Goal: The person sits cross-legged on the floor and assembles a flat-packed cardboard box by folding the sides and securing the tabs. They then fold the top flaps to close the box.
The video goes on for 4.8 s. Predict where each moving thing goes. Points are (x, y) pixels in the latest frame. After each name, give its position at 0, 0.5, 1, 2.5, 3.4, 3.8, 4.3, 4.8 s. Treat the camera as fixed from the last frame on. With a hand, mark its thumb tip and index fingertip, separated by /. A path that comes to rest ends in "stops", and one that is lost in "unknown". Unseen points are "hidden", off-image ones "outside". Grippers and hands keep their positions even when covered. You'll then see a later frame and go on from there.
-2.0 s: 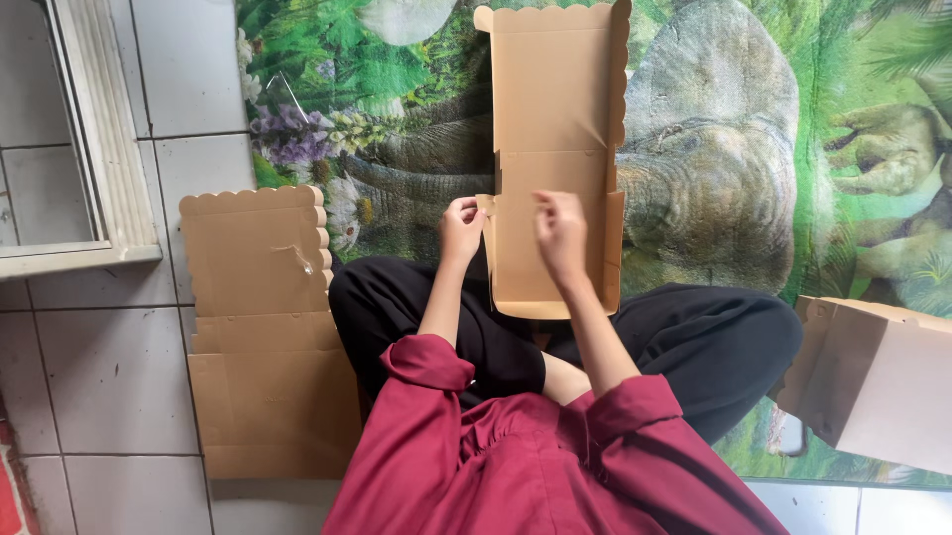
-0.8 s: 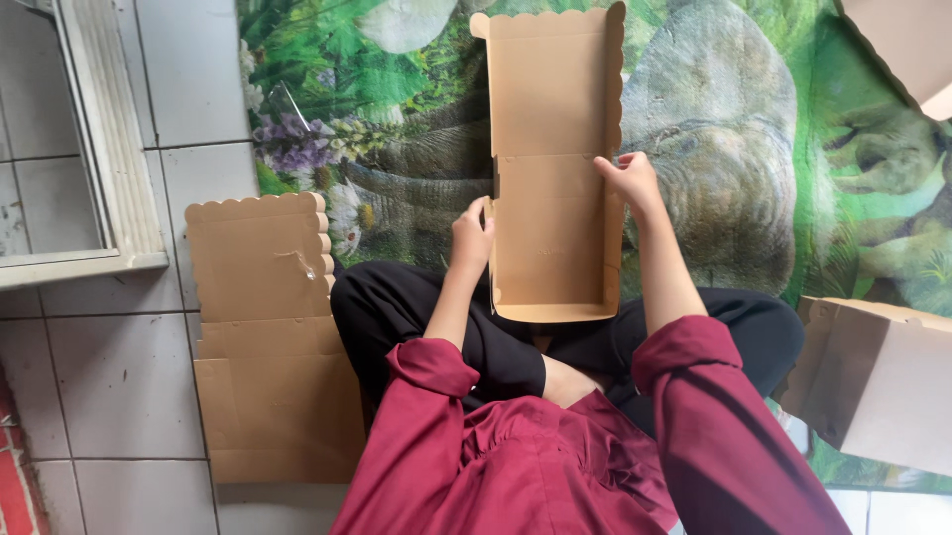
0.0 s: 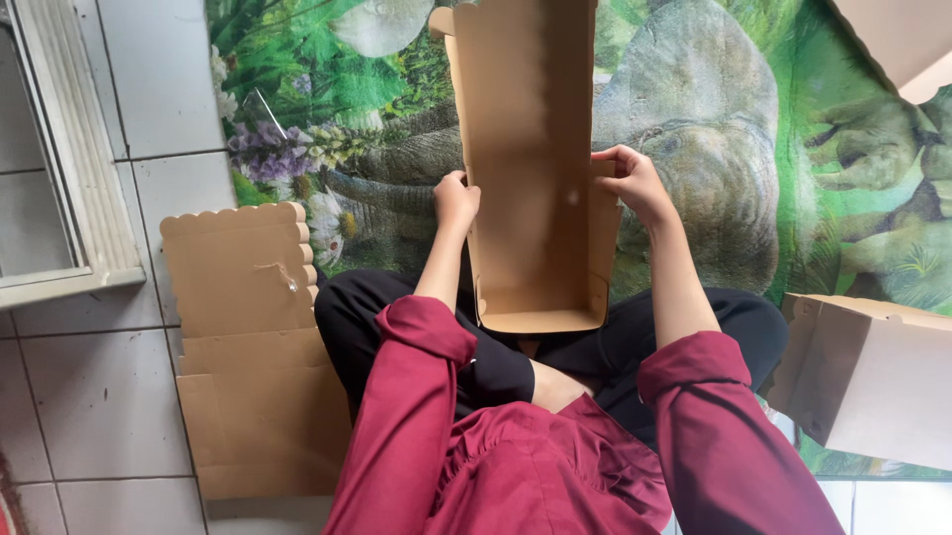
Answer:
brown cardboard box with scalloped lid: (530, 175) (546, 179) (560, 189) (546, 243) (555, 220) stops
left hand: (472, 188)/(470, 176) (477, 206)/(479, 196) (493, 212)/(493, 210) (488, 240)/(470, 240) (465, 249)/(460, 255) (464, 245)/(448, 232) (459, 239)/(455, 226) (471, 229)/(457, 225)
right hand: (590, 186)/(590, 156) (605, 190)/(599, 172) (618, 199)/(612, 197) (613, 188)/(609, 188) (458, 247)/(478, 226) (489, 233)/(492, 235) (482, 236)/(484, 228) (473, 236)/(477, 229)

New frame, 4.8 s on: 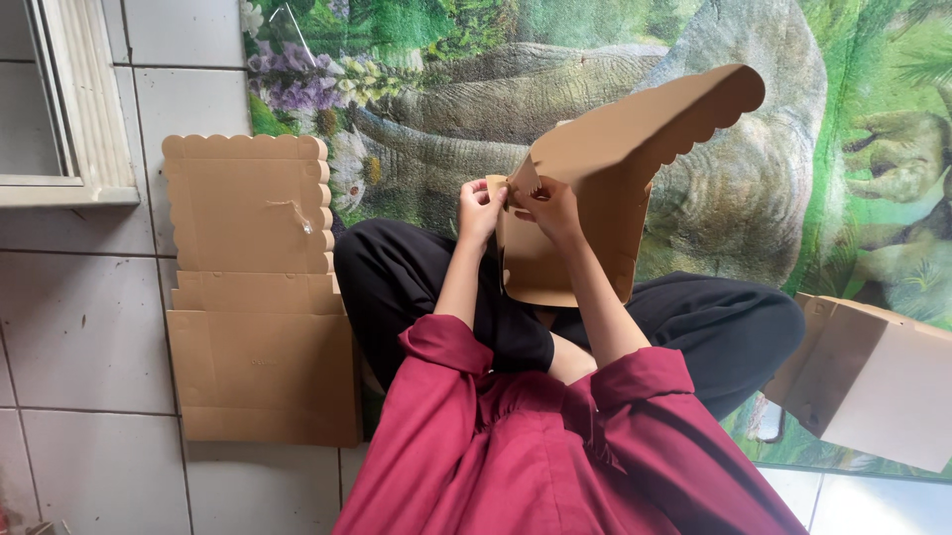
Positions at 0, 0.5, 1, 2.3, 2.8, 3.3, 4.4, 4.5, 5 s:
brown cardboard box with scalloped lid: (598, 184) (594, 178) (593, 178) (600, 171) (603, 161) (606, 159) (593, 167) (588, 169) (593, 163)
left hand: (505, 190)/(489, 184) (504, 191)/(492, 187) (504, 192)/(494, 188) (515, 181)/(505, 179) (517, 172)/(506, 168) (527, 181)/(514, 176) (511, 183)/(502, 188) (506, 184)/(500, 189) (513, 200)/(498, 200)
right hand: (516, 195)/(519, 188) (513, 195)/(517, 189) (515, 199)/(514, 197) (517, 193)/(525, 189) (527, 178)/(527, 174) (530, 180)/(533, 177) (517, 188)/(521, 185) (516, 190)/(517, 186) (515, 182)/(518, 187)

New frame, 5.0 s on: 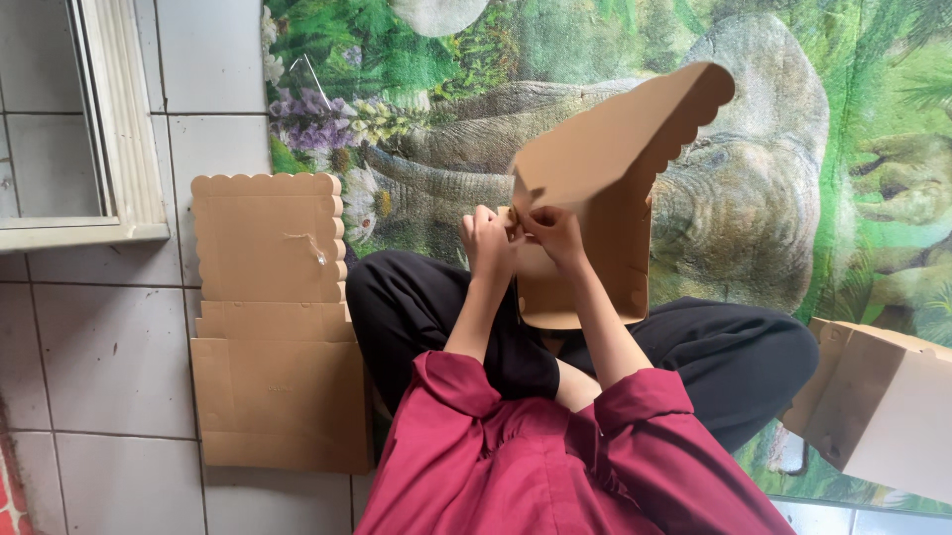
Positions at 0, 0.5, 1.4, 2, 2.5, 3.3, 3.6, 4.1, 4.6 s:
right hand: (519, 215)/(523, 220) (517, 219)/(522, 218) (516, 229)/(517, 221) (512, 238)/(513, 222) (516, 230)/(520, 223) stops

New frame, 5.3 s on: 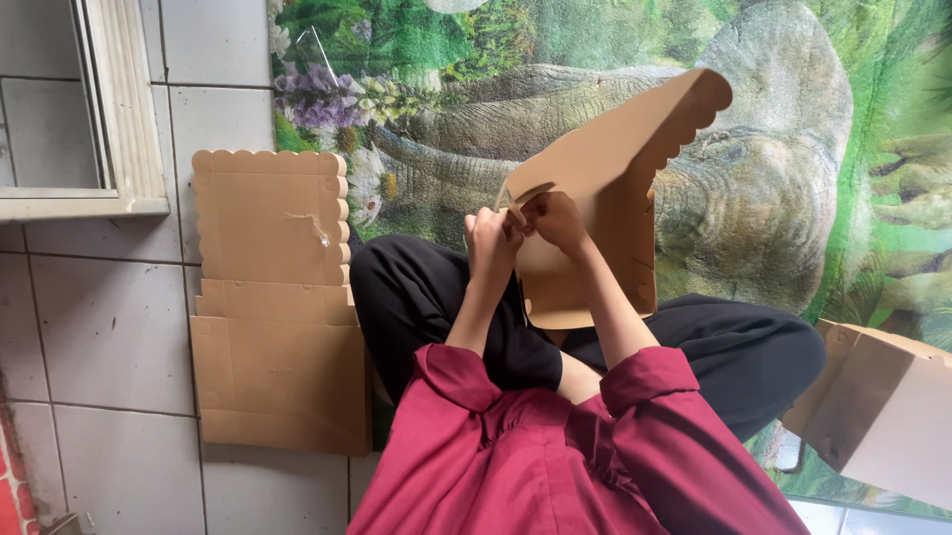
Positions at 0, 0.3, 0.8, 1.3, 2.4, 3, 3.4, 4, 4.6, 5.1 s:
brown cardboard box with scalloped lid: (604, 196) (601, 193) (606, 186) (601, 188) (581, 185) (576, 190) (595, 194) (598, 197) (596, 189) (585, 199)
left hand: (517, 230)/(511, 230) (516, 228)/(506, 230) (506, 207)/(497, 201) (511, 209)/(509, 205) (502, 209)/(504, 219) (504, 211)/(504, 227) (518, 196)/(517, 200) (539, 231)/(496, 215) (667, 219)/(648, 220) (633, 211)/(625, 224)
right hand: (530, 218)/(522, 215) (530, 216)/(521, 211) (527, 212)/(527, 200) (518, 215)/(521, 203) (534, 239)/(509, 209) (639, 236)/(634, 206) (652, 223)/(660, 216) (655, 224)/(666, 212) (651, 231)/(656, 215) (667, 228)/(677, 217)

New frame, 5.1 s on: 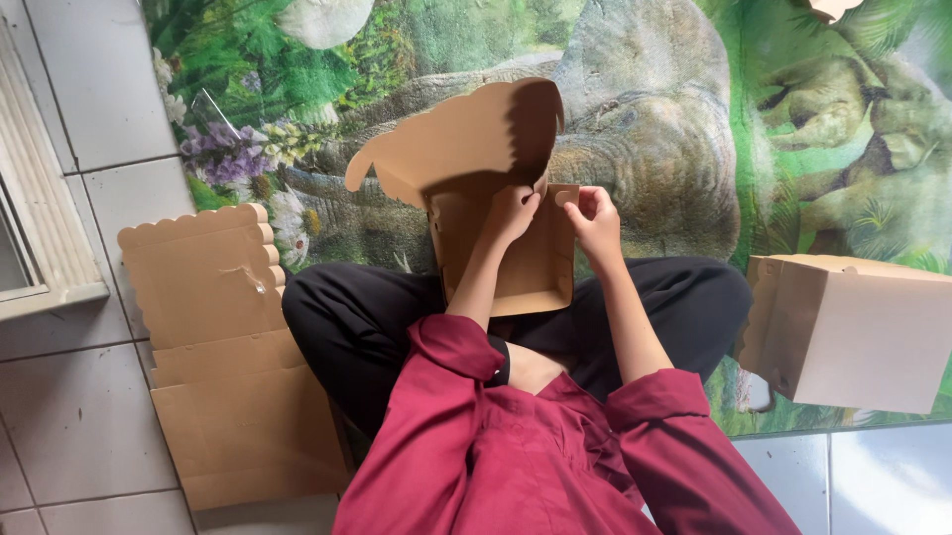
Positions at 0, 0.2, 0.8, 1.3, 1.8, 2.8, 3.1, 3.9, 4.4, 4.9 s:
brown cardboard box with scalloped lid: (488, 193) (488, 191) (499, 188) (497, 185) (499, 191) (499, 208) (499, 209) (506, 193) (505, 191) (503, 210)
left hand: (536, 195)/(533, 208) (538, 197)/(537, 210) (551, 211)/(554, 210) (538, 204)/(536, 200) (549, 219)/(551, 219) (564, 198)/(560, 201) (552, 207)/(553, 198) (561, 227)/(560, 212) (558, 216)/(551, 212) (554, 226)/(551, 223)
right hand: (568, 204)/(576, 191) (565, 203)/(575, 189) (558, 200)/(573, 176) (565, 200)/(568, 182) (545, 207)/(565, 177) (562, 213)/(574, 189) (561, 205)/(577, 180) (566, 204)/(577, 207) (555, 208)/(565, 203) (564, 204)/(566, 208)

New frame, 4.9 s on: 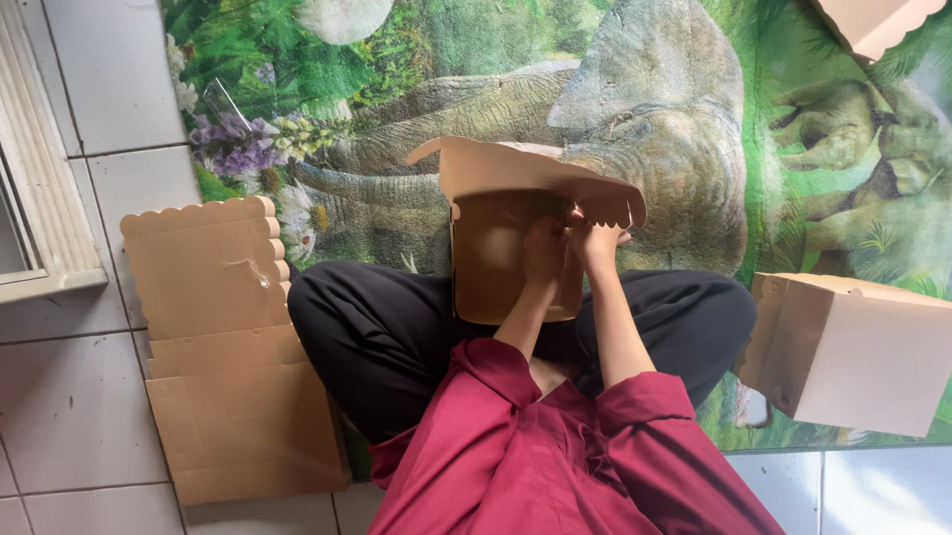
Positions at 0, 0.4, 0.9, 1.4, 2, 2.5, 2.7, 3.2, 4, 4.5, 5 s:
brown cardboard box with scalloped lid: (515, 215) (513, 211) (513, 194) (503, 205) (504, 206) (510, 208) stops
left hand: (565, 234)/(562, 230) (574, 223)/(563, 231) (573, 209)/(563, 201) (560, 208)/(559, 205) (563, 210)/(559, 210) (559, 215)/(560, 212) (564, 215)/(563, 212) (570, 213)/(568, 207) (566, 218)/(563, 209) (562, 218)/(561, 215) (565, 229)/(569, 214)
right hand: (577, 212)/(577, 216) (570, 215)/(587, 217) (560, 225)/(570, 214) (577, 233)/(576, 225) (574, 230)/(573, 220) (570, 213)/(577, 207) (569, 210)/(579, 201) (571, 211)/(585, 206) (567, 214)/(576, 204) (563, 213)/(576, 200) (570, 212)/(600, 198)

